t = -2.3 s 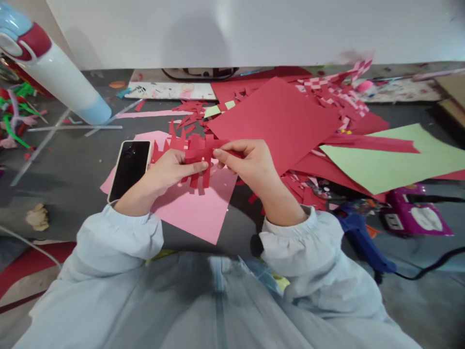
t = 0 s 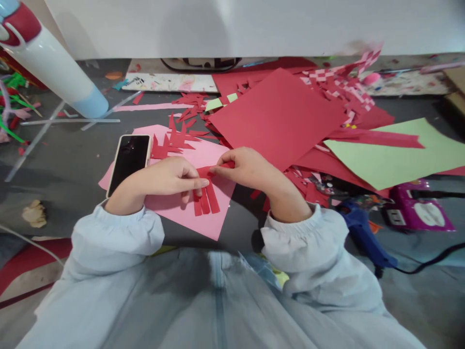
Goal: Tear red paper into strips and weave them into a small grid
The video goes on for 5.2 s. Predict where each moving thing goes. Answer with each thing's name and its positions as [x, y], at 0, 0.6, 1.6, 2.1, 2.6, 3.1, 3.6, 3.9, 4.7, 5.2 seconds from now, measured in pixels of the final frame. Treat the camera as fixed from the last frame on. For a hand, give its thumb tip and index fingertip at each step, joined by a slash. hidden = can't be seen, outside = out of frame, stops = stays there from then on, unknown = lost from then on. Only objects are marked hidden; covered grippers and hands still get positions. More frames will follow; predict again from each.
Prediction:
large red paper sheet: [278, 115] [278, 115] [309, 112] [313, 104] [313, 104] [313, 104] [324, 91] [329, 92] [318, 101] [318, 101]
left hand: [212, 187]/[196, 204] [206, 171]/[187, 183] [209, 173]/[187, 182] [208, 173]/[191, 183] [207, 173]/[194, 183] [207, 174]/[194, 184] [207, 176]/[192, 185] [207, 176]/[192, 185] [205, 177]/[191, 187] [171, 164]/[167, 166]
right hand: [210, 169]/[222, 176] [227, 148]/[227, 155] [249, 137]/[248, 130] [292, 133]/[274, 126] [271, 145]/[268, 139] [256, 148]/[267, 154] [285, 132]/[283, 121] [279, 131]/[274, 123] [272, 144]/[252, 137] [272, 137]/[254, 139]

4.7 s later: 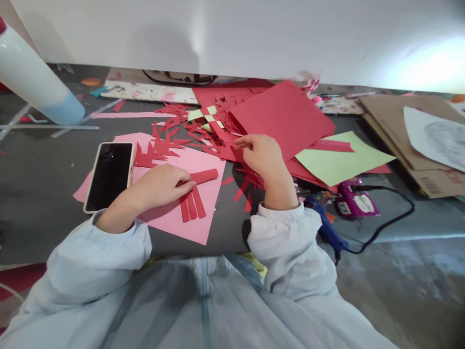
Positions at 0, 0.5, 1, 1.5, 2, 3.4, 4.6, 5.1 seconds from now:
large red paper sheet: [283, 117] [283, 117] [283, 117] [283, 117] [283, 113] [291, 62] [298, 56] [343, 43]
left hand: [192, 184]/[178, 195] [157, 173]/[154, 175] [169, 169]/[169, 173] [181, 169]/[175, 173] [182, 169]/[176, 172] [117, 136]/[109, 142] [176, 168]/[173, 168] [191, 190]/[184, 175]
right hand: [249, 152]/[232, 146] [249, 146]/[234, 148] [294, 157]/[266, 153] [318, 167]/[304, 168] [252, 147]/[262, 141] [307, 118]/[297, 114] [275, 113]/[273, 105] [355, 100]/[342, 96]

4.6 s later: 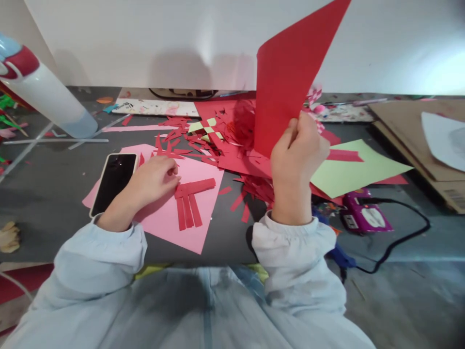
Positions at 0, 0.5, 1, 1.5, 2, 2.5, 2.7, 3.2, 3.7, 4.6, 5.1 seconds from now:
large red paper sheet: [289, 73] [334, 60] [373, 52] [319, 64] [248, 114] [244, 126] [244, 126] [247, 122] [246, 122] [225, 136] [225, 136]
left hand: [176, 177]/[174, 177] [190, 198]/[184, 184] [189, 195]/[184, 183] [191, 196]/[187, 182] [189, 196]/[186, 183] stops
right hand: [269, 126]/[269, 117] [347, 114]/[338, 108] [391, 116]/[382, 93] [336, 119]/[321, 95] [264, 139]/[253, 133] [243, 165]/[246, 152] [223, 163]/[234, 148] [231, 147]/[225, 152] [229, 142]/[226, 148] [269, 142]/[257, 150] [315, 145]/[311, 144]

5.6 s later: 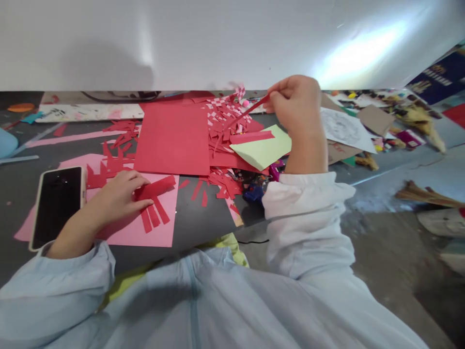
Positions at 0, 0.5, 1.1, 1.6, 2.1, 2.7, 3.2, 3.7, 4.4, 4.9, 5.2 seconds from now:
small woven grid of red paper strips: [153, 199] [148, 207] stops
long red paper strip: [246, 113] [174, 161] [156, 162] [160, 150] [131, 182] [150, 183] [152, 187] [148, 169] stops
left hand: [152, 199]/[148, 190] [143, 174]/[152, 168] [155, 183]/[155, 192] [141, 173]/[151, 183] [135, 172]/[149, 180] [152, 186]/[160, 197] [155, 193]/[161, 202] [146, 174]/[145, 178] [141, 171]/[141, 174] [142, 172]/[139, 174] [143, 173]/[138, 178]
right hand: [274, 98]/[263, 96] [193, 123]/[189, 122] [175, 140]/[170, 133] [177, 137]/[182, 131] [140, 182]/[133, 178] [145, 169]/[151, 172] [153, 185]/[162, 182] [158, 164]/[167, 164] stops

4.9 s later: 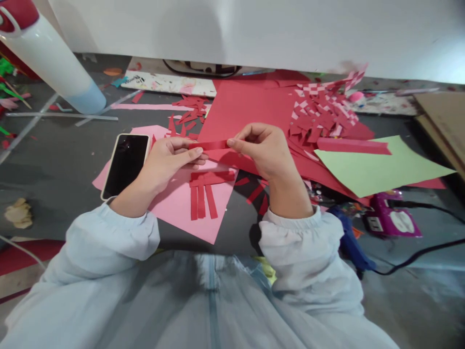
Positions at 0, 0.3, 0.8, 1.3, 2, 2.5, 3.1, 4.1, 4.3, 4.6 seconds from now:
long red paper strip: [211, 145] [212, 144] [212, 145] [212, 144] [217, 142] [222, 140] [212, 161] [204, 147] stops
left hand: [208, 149]/[201, 151] [209, 151]/[200, 155] [203, 148]/[200, 149] [203, 145]/[201, 148] [199, 143]/[200, 147] [192, 141]/[194, 148] [216, 170]/[211, 170] [195, 142]/[189, 144] [193, 141]/[186, 142] [192, 141]/[185, 142]
right hand: [224, 143]/[237, 147] [226, 142]/[238, 146] [224, 142]/[238, 145] [223, 143]/[237, 146] [232, 137]/[244, 135] [242, 133]/[259, 131] [207, 160]/[228, 153] [227, 134]/[222, 149] [228, 131]/[226, 149] [224, 134]/[226, 153]

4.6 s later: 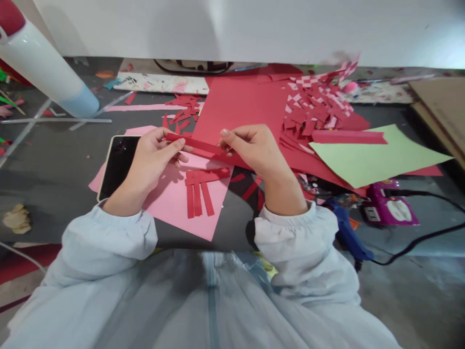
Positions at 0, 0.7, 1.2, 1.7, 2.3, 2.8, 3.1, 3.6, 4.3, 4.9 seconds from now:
small woven grid of red paper strips: [200, 187] [200, 187] [200, 187] [200, 187] [200, 187] [200, 187] [202, 187] [201, 180] [193, 177] [194, 165]
long red paper strip: [198, 144] [198, 146] [200, 150] [199, 150] [201, 154] [211, 135] [209, 138] [217, 127] [217, 134] [214, 156]
left hand: [185, 141]/[178, 142] [190, 148]/[184, 141] [189, 149]/[184, 155] [187, 149]/[185, 153] [200, 156]/[194, 158] [197, 177]/[193, 169] [195, 183]/[193, 173] [194, 174]/[196, 160] [189, 169]/[191, 161] [173, 151]/[175, 145]
right hand: [215, 132]/[220, 151] [212, 158]/[217, 147] [213, 154]/[220, 151] [208, 153]/[213, 155] [201, 159]/[204, 163] [216, 139]/[217, 147] [212, 141]/[217, 150] [220, 127]/[222, 141] [225, 124]/[225, 143] [213, 143]/[220, 158]

